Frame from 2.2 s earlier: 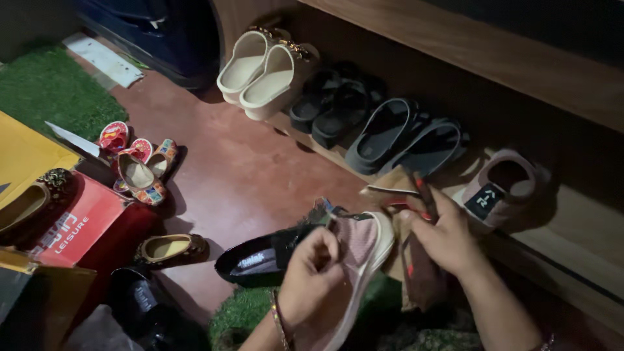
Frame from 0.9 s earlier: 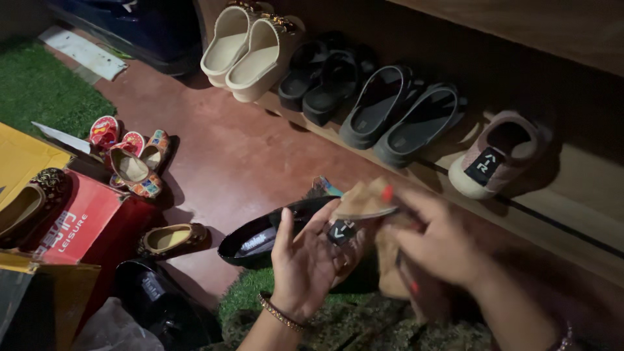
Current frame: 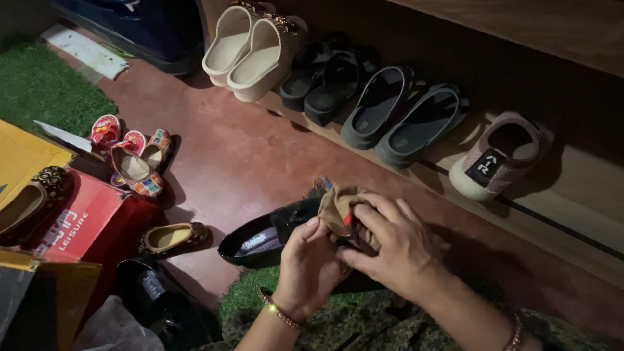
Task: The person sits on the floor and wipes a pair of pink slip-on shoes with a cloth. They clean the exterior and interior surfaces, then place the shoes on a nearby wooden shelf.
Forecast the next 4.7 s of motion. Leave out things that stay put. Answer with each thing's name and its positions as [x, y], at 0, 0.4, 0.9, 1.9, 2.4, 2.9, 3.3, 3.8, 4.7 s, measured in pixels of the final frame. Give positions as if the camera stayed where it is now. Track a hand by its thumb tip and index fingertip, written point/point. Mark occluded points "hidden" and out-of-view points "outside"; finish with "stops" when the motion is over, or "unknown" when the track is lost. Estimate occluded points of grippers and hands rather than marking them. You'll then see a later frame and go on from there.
pink slip-on shoe: [351, 244] [352, 250] [348, 252] [346, 260] [343, 262] stops
brown cloth with red stripe: [349, 214] [367, 211] [366, 207] [375, 200] [368, 198] [364, 203] [364, 198] [373, 195] [359, 204]
left hand: [313, 219]/[350, 210] [342, 246]/[355, 208] [357, 247]/[354, 210] [342, 253]/[351, 219] [340, 250]/[350, 213] [341, 249]/[352, 216] [343, 247]/[352, 213] [348, 245]/[353, 213] [342, 249]/[350, 210]
right hand: [347, 259]/[356, 209] [367, 216]/[367, 197] [366, 213]/[364, 194] [366, 238]/[364, 227] [363, 239]/[366, 227] [357, 244]/[364, 233] [356, 232]/[365, 225] [357, 219]/[371, 216] [351, 239]/[354, 227]

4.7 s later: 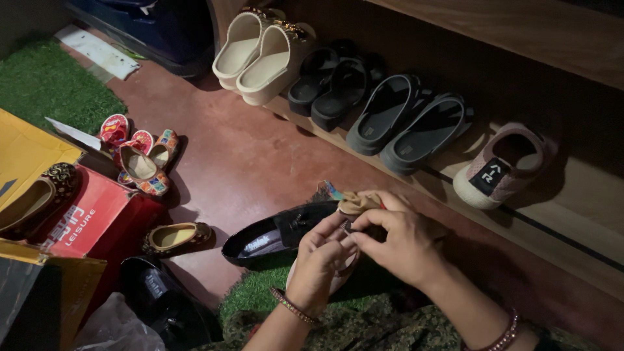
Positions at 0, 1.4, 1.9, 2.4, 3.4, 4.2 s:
pink slip-on shoe: [343, 263] [341, 263] [339, 264] [353, 265] [325, 279] [328, 279]
brown cloth with red stripe: [363, 205] [358, 207] [355, 204] [423, 278] [388, 292] [391, 294]
left hand: [345, 248]/[354, 210] [340, 238]/[348, 211] [335, 235]/[342, 217] [343, 245]/[358, 222] [321, 258]/[324, 249] [325, 260]/[320, 256]
right hand: [354, 239]/[358, 227] [353, 243]/[341, 220] [353, 253]/[335, 214] [381, 265]/[356, 206] [352, 268]/[339, 236] [354, 269]/[341, 238]

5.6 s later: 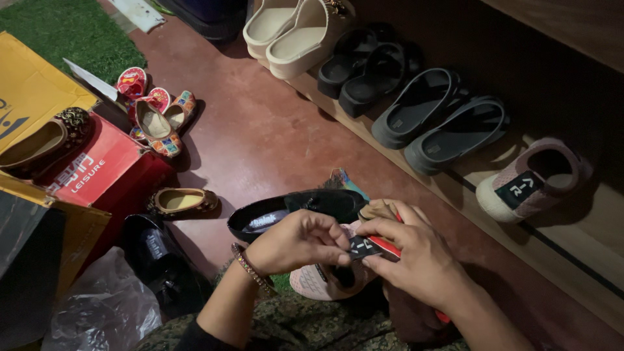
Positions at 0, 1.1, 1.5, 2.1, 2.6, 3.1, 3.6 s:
left hand: [343, 255]/[345, 251] [335, 254]/[340, 248] [338, 252]/[349, 251] [339, 248]/[337, 252] [339, 253]/[331, 252] [337, 251]/[333, 243] [332, 248]/[330, 231]

